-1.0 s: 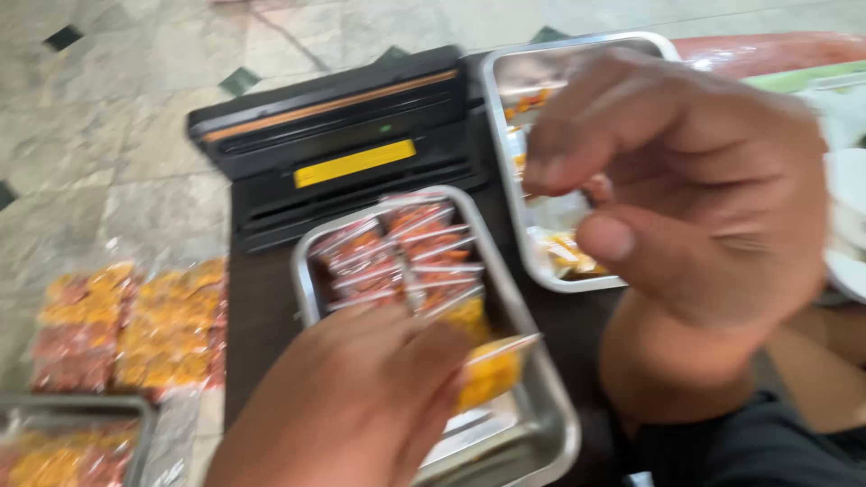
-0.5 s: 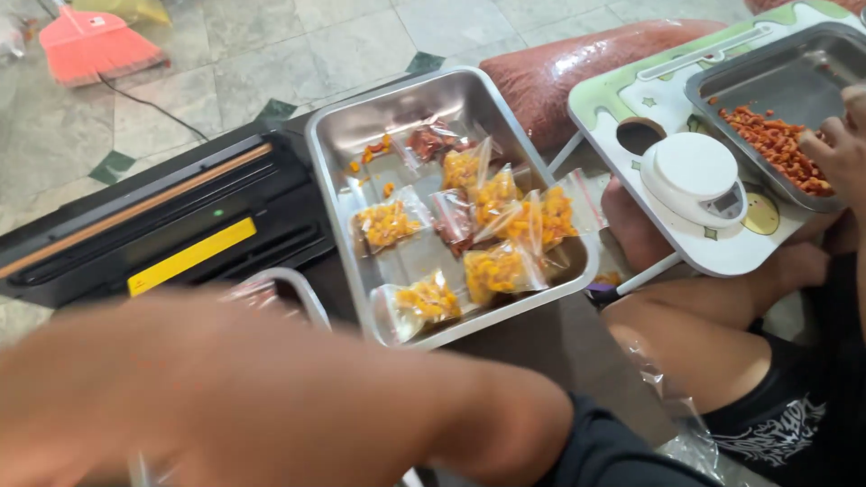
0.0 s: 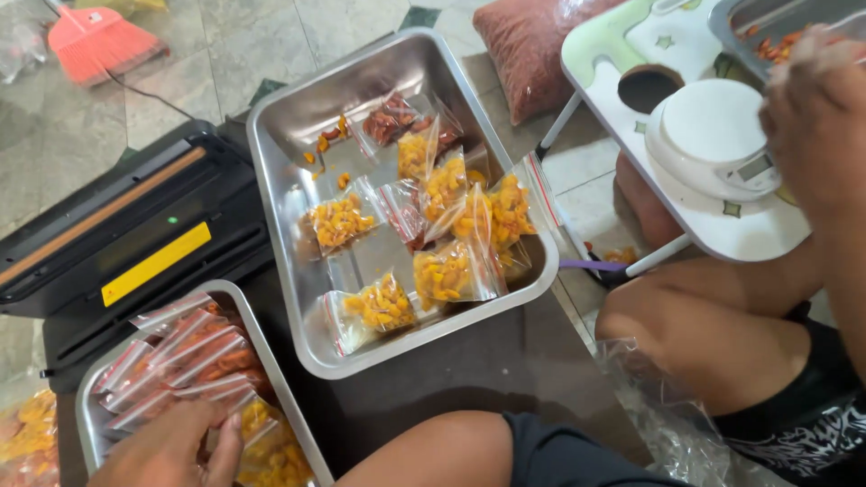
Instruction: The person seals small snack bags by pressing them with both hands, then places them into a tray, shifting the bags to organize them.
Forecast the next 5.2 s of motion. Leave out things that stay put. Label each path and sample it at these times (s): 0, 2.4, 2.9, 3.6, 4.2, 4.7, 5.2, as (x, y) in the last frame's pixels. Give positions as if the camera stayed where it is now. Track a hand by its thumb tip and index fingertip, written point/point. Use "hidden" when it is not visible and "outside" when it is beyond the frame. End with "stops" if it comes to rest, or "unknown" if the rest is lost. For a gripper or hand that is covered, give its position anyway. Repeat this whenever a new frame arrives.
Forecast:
small zip bag of yellow snacks: (371, 311) outside outside outside outside outside outside
right hand: (842, 101)/(816, 87) (670, 120)/(599, 140) (700, 123)/(617, 141) outside outside unknown

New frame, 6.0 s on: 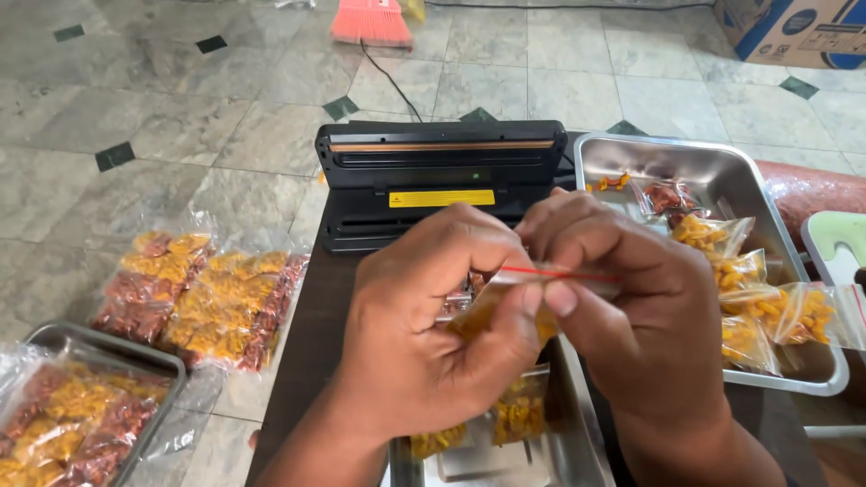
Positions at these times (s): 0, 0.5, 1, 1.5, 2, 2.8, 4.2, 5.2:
small zip bag of yellow snacks: (530, 306) (522, 305) (521, 328) (505, 321) (524, 280) (420, 454) (413, 392) (413, 392)
small zip bag of yellow snacks: hidden hidden hidden hidden hidden hidden (511, 333) (436, 454)
left hand: (521, 279)/(516, 265) (490, 264)/(475, 269) (518, 309)/(501, 296) (497, 323)/(480, 304) (482, 323)/(473, 307) (415, 434)/(415, 421) (377, 392)/(367, 381) (419, 453)/(410, 443)
right hand: (539, 279)/(556, 280) (580, 272)/(570, 270) (547, 312)/(560, 305) (552, 311)/(559, 297) (576, 240)/(581, 236) outside (592, 349)/(589, 338) (432, 480)/(423, 425)

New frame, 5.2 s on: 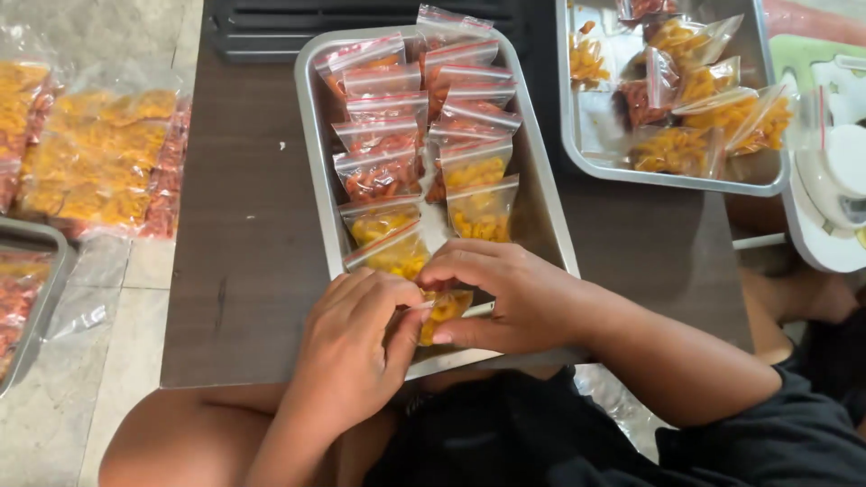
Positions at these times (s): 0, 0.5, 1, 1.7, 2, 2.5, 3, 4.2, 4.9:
small zip bag of yellow snacks: (441, 311) (431, 310) (432, 323) (416, 324) stops
left hand: (416, 314)/(409, 302) (436, 337)/(413, 288) (437, 322)/(418, 303) (433, 326)/(419, 304) (430, 327)/(422, 314) (425, 325)/(413, 320) (425, 323)/(415, 317) (423, 325)/(410, 318) (419, 335)/(409, 325)
right hand: (440, 337)/(425, 281) (456, 293)/(461, 281) (462, 294)/(441, 289) (448, 318)/(450, 308) (448, 322)/(446, 311) (470, 313)/(466, 306) (467, 308)/(463, 303) (479, 306)/(477, 299) (478, 309)/(473, 301)

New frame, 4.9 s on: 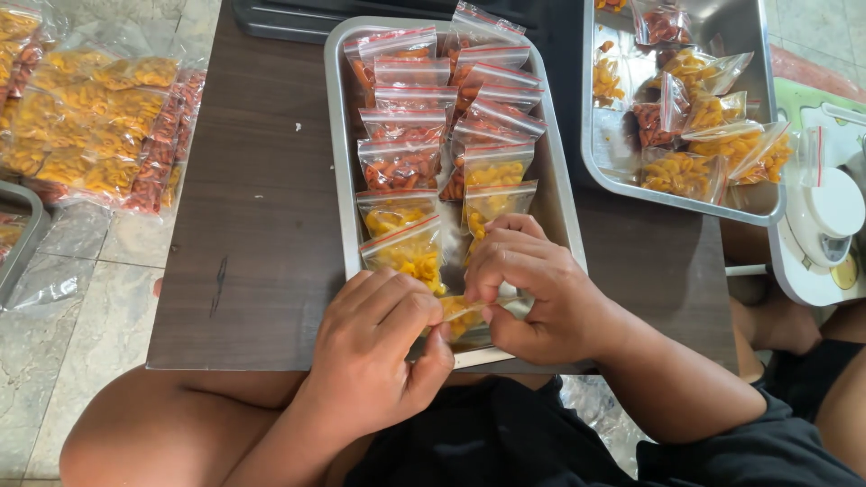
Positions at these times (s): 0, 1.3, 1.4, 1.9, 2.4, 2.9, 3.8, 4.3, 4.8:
small zip bag of yellow snacks: (457, 318) (488, 254) stops
small zip bag of yellow snacks: (682, 174) (682, 174) (682, 174) (682, 174) (661, 160) (672, 152) (461, 342) (387, 315) (437, 330)
left hand: (438, 331)/(431, 320) (428, 363)/(412, 364) (423, 359)/(408, 361) (408, 354)/(397, 350) (412, 352)/(407, 343) (413, 352)/(404, 347) (437, 382)/(416, 309) (343, 343)/(334, 318) (437, 332)/(429, 305)
right hand: (497, 310)/(496, 301) (551, 191)/(558, 181) (563, 180)/(571, 171) (692, 101)/(697, 109) (632, 178)/(661, 140) (624, 168)/(646, 165) (517, 297)/(513, 294) (562, 362)/(490, 258) (465, 348)/(453, 310)

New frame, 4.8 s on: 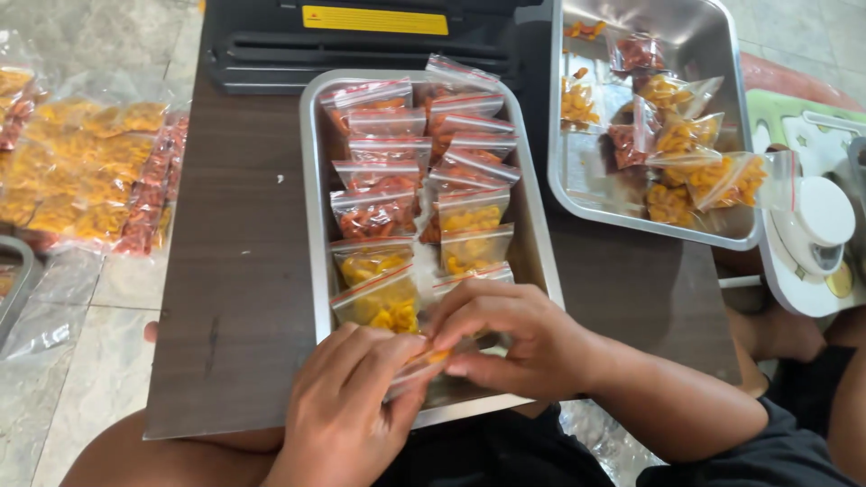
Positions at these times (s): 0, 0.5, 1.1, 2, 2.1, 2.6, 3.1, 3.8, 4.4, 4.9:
left hand: (425, 365)/(414, 340) (402, 352)/(393, 350) (420, 361)/(407, 362) (436, 389)/(434, 374) (435, 393)/(435, 374) (442, 388)/(436, 374) (431, 395)/(426, 379) (407, 368)/(402, 361) (401, 367)/(396, 361) (403, 375)/(397, 372)
right hand: (452, 380)/(438, 344) (453, 358)/(453, 334) (460, 354)/(467, 341) (455, 385)/(458, 363) (454, 383)/(456, 363) (459, 369)/(458, 362) (462, 375)/(463, 365) (461, 354)/(468, 344) (459, 355)/(465, 345) (448, 371)/(446, 352)

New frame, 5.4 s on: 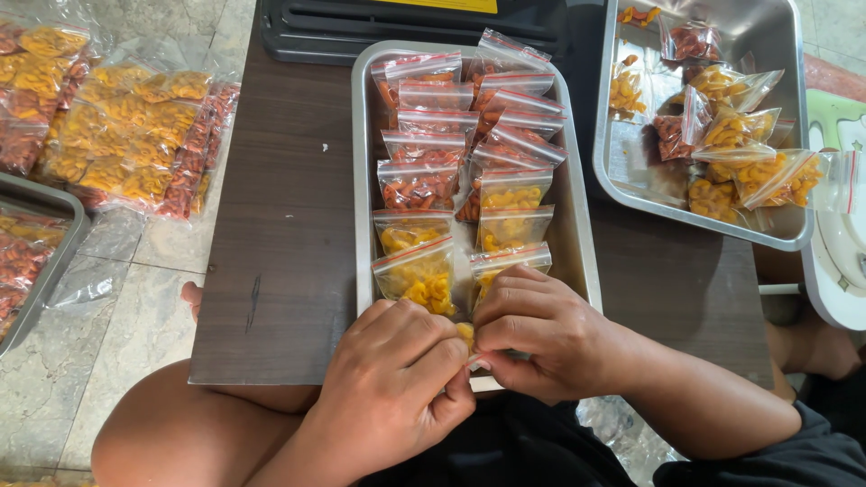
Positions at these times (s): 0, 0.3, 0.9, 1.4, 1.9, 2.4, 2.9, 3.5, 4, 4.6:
small zip bag of yellow snacks: (467, 344) (460, 343) (458, 345) (464, 345) (446, 337) (436, 328) (474, 338) (459, 326) (461, 331) (471, 342)
left hand: (460, 363)/(464, 348) (443, 361)/(445, 351) (455, 363)/(449, 347) (454, 349)/(449, 345) (419, 345)/(408, 343) (409, 340)/(401, 334) (482, 373)/(447, 279) (440, 345)/(397, 296) (461, 357)/(419, 299) (462, 363)/(443, 331)
right hand: (482, 360)/(488, 349) (479, 353)/(486, 344) (482, 352)/(487, 345) (477, 355)/(483, 339) (478, 347)/(489, 338) (481, 345)/(481, 320) (516, 319)/(511, 308) (517, 329)/(512, 314) (521, 348)/(508, 250) (495, 363)/(482, 290)

